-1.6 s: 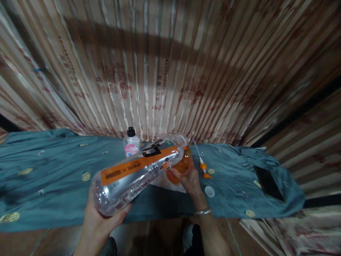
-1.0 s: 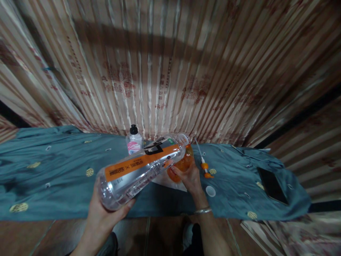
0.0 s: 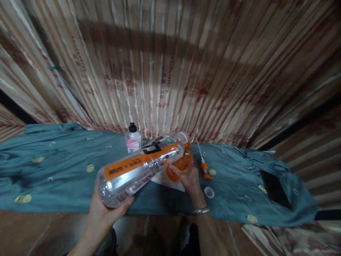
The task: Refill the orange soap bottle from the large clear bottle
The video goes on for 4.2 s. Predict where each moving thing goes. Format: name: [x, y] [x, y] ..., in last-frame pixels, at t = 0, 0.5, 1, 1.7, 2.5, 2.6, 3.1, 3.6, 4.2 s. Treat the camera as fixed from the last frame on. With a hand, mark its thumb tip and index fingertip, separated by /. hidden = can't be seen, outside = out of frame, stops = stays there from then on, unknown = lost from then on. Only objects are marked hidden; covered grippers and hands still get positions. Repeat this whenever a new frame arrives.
left hand: [131, 192]/[113, 167] [132, 188]/[116, 165] [132, 191]/[118, 169] [132, 189]/[116, 171] [131, 187]/[117, 171] [132, 188]/[116, 169] [133, 188]/[114, 168] [133, 188]/[117, 174] [132, 188]/[115, 168]

